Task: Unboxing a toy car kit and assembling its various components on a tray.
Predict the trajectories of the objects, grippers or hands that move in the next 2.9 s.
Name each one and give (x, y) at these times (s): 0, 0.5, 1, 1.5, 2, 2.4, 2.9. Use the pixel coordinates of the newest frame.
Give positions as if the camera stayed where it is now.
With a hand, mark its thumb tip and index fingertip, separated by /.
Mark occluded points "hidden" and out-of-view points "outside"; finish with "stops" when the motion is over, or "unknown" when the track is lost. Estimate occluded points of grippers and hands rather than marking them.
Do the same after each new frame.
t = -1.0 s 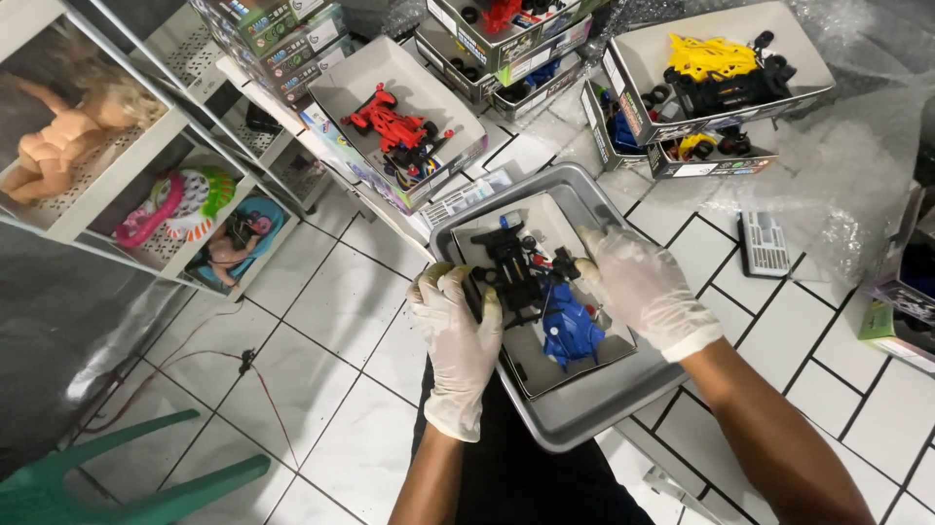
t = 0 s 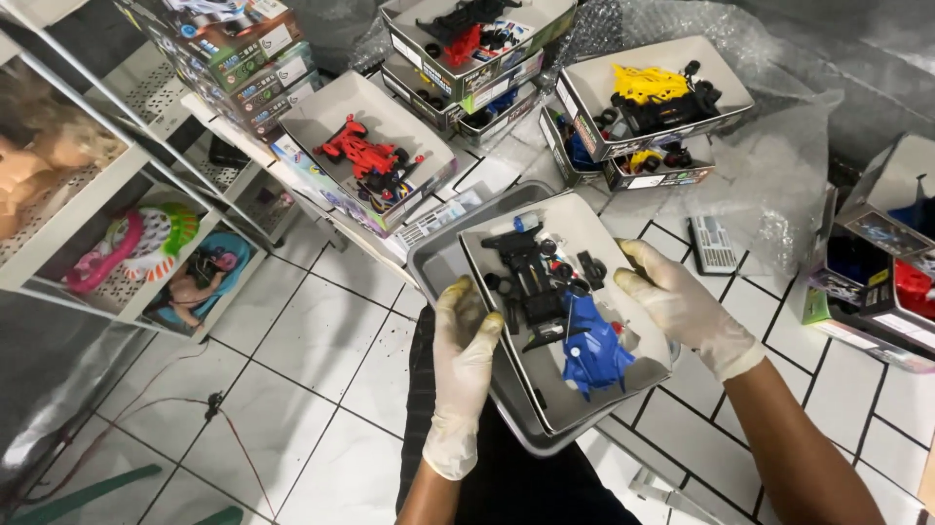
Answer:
left hand: (499, 317)/(461, 286) (500, 322)/(467, 287) (495, 325)/(466, 288) (489, 325)/(460, 287) stops
right hand: (608, 283)/(596, 260) (619, 281)/(612, 261) (613, 288)/(609, 265) (603, 294)/(604, 265) (596, 298)/(599, 263) (593, 298)/(596, 263) (588, 303)/(589, 265)

